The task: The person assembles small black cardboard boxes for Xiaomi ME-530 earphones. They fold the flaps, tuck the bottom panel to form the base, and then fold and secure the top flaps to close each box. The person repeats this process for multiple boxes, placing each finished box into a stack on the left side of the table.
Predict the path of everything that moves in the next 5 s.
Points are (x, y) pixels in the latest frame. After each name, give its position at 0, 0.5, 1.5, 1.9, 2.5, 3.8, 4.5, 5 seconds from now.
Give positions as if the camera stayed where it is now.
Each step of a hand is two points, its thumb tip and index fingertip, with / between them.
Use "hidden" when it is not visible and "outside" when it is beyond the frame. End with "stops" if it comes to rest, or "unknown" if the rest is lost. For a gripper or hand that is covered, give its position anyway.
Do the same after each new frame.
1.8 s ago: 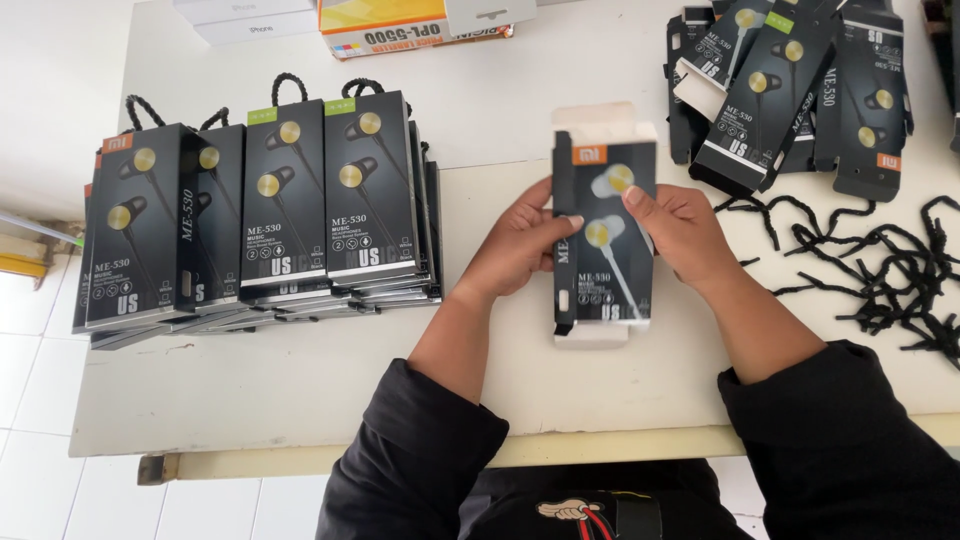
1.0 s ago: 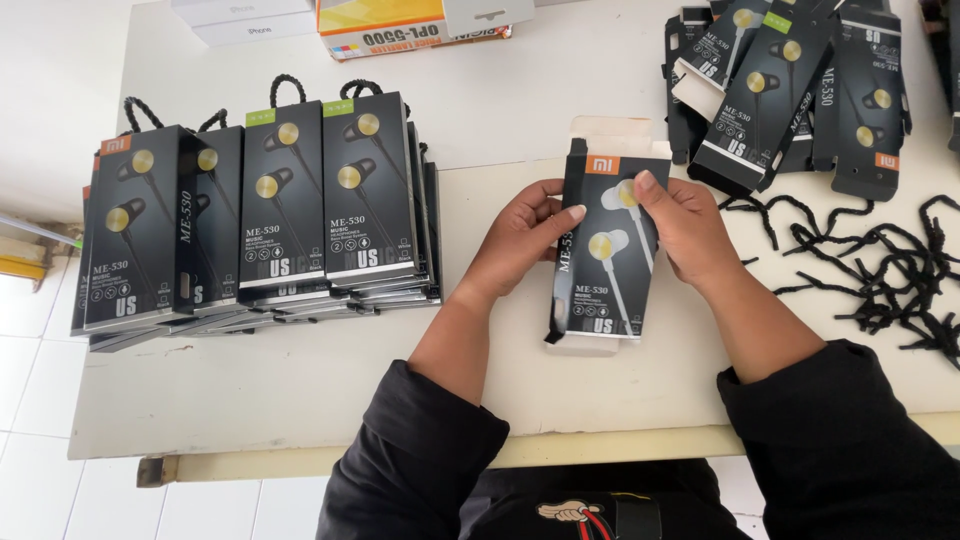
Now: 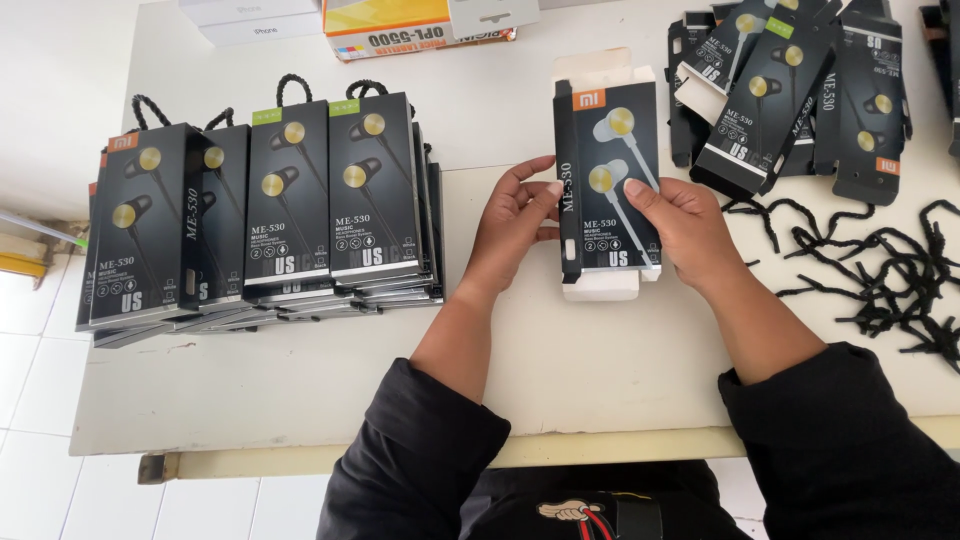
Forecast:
black ME-530 earphone box with white earbuds and orange Mi logo: (609, 180) (603, 194) (602, 208) (584, 187) (591, 193) (602, 179) (618, 169) (605, 153)
left hand: (556, 187)/(551, 164) (549, 182)/(552, 166) (591, 210)/(582, 238) (573, 194)/(570, 240) (577, 197)/(570, 245) (568, 201)/(554, 176) (561, 206)/(564, 174) (567, 203)/(562, 182)
right hand: (628, 183)/(624, 202) (619, 192)/(616, 217) (612, 200)/(618, 228) (642, 191)/(642, 232) (640, 181)/(639, 228) (649, 163)/(632, 175) (638, 168)/(642, 169) (624, 173)/(628, 150)

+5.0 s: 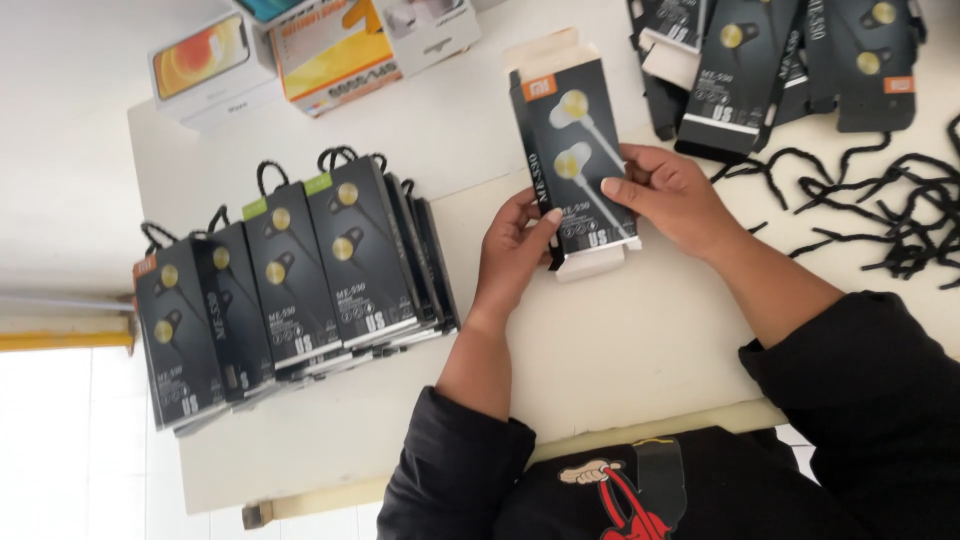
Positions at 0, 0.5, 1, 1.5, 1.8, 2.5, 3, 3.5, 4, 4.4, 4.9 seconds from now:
black ME-530 earphone box with white earbuds and orange Mi logo: (576, 160) (576, 162) (573, 163) (572, 161) (573, 162) (563, 178) (549, 213) (557, 175) (562, 173) (543, 172) (556, 183)
left hand: (551, 215)/(544, 192) (556, 214)/(546, 191) (551, 217)/(547, 191) (552, 214)/(543, 191) (552, 215)/(544, 191) (552, 224)/(532, 185) (526, 208)/(522, 183) (536, 212)/(522, 185) (535, 210)/(530, 184) (515, 202)/(516, 186) (519, 200)/(532, 190)
right hand: (596, 182)/(597, 154) (606, 185)/(607, 141) (605, 187)/(606, 140) (601, 186)/(603, 144) (603, 187)/(605, 143) (595, 208)/(600, 201) (591, 234)/(600, 243) (628, 181)/(604, 176) (605, 195)/(597, 178) (641, 227)/(621, 145) (602, 266)/(573, 223)

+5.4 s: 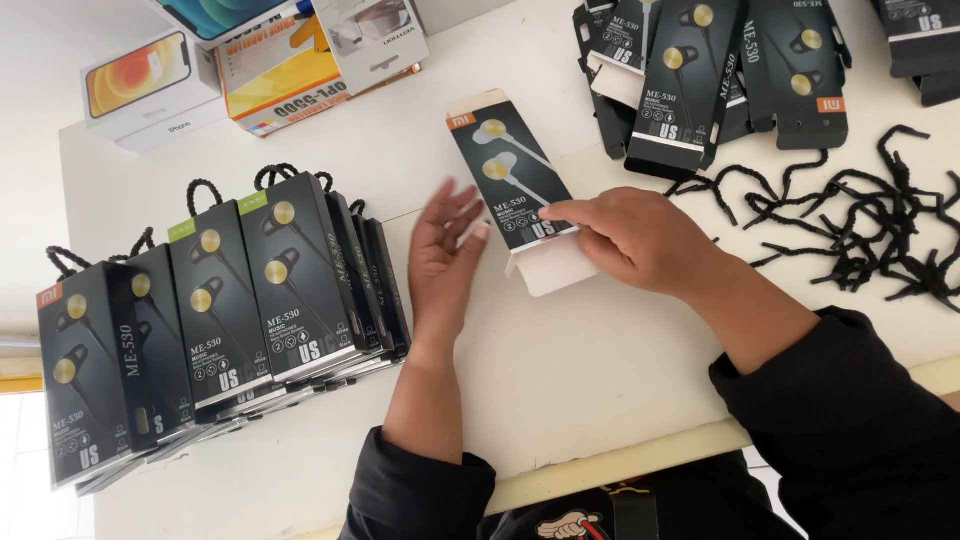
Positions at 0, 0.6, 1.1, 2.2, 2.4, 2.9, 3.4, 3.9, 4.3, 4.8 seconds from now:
black ME-530 earphone box with white earbuds and orange Mi logo: (511, 177) (530, 171) (532, 149) (543, 190) (567, 173) (527, 212) (494, 197) (489, 197) (487, 201) (485, 189)
left hand: (482, 231)/(447, 183) (529, 259)/(476, 187) (501, 259)/(447, 180) (537, 265)/(502, 198) (524, 255)/(480, 186) (483, 236)/(502, 210) (475, 223)/(477, 193) (476, 222)/(482, 201) (474, 222)/(483, 202) (448, 228)/(469, 192)
right hand: (586, 229)/(548, 213) (581, 226)/(546, 224) (570, 236)/(538, 231) (577, 208)/(582, 153) (589, 198)/(605, 146) (550, 259)/(546, 210) (546, 273)/(548, 260) (552, 259)/(550, 262) (551, 251)/(548, 249) (560, 244)/(559, 238)

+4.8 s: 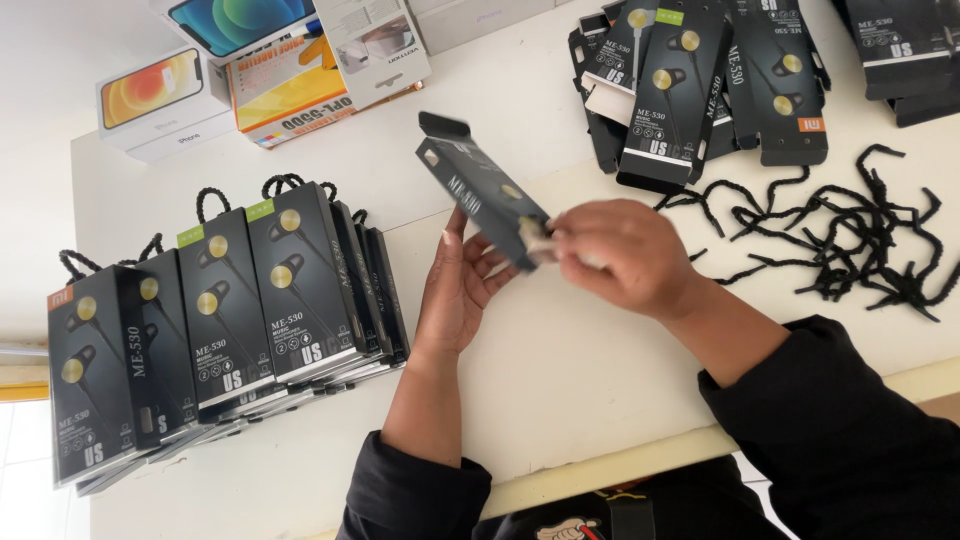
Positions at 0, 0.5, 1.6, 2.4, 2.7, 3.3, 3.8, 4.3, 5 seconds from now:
black ME-530 earphone box with white earbuds and orange Mi logo: (483, 198) (534, 182) (574, 128) (547, 156) (549, 155) (549, 161) (548, 157) (550, 154) (530, 175)
left hand: (447, 235)/(468, 202) (434, 231)/(434, 205) (507, 261)/(501, 230) (514, 251)/(519, 245) (520, 254)/(511, 229) (506, 249)/(493, 229) (500, 243)/(474, 233) (507, 243)/(507, 251) (509, 254)/(518, 280)
right hand: (554, 250)/(553, 245) (625, 159)/(627, 144) (586, 188)/(606, 130) (567, 205)/(581, 151) (570, 202)/(581, 152) (577, 194)/(579, 162) (561, 203)/(583, 154) (565, 209)/(591, 141) (554, 217)/(565, 166)

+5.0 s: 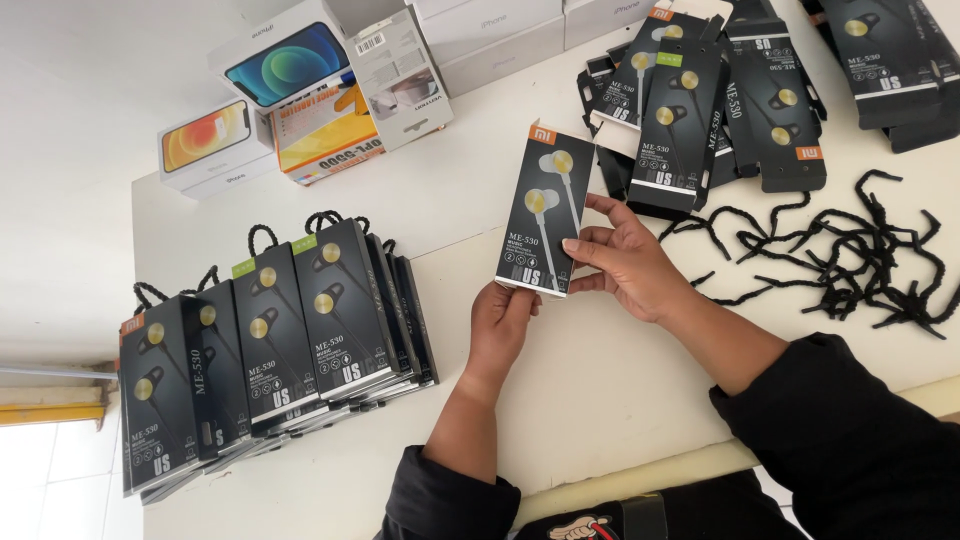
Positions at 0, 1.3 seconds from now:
black ME-530 earphone box with white earbuds and orange Mi logo: (545, 210) (520, 210)
left hand: (527, 282)/(536, 305) (505, 274)/(499, 272)
right hand: (567, 248)/(577, 201) (583, 248)/(577, 226)

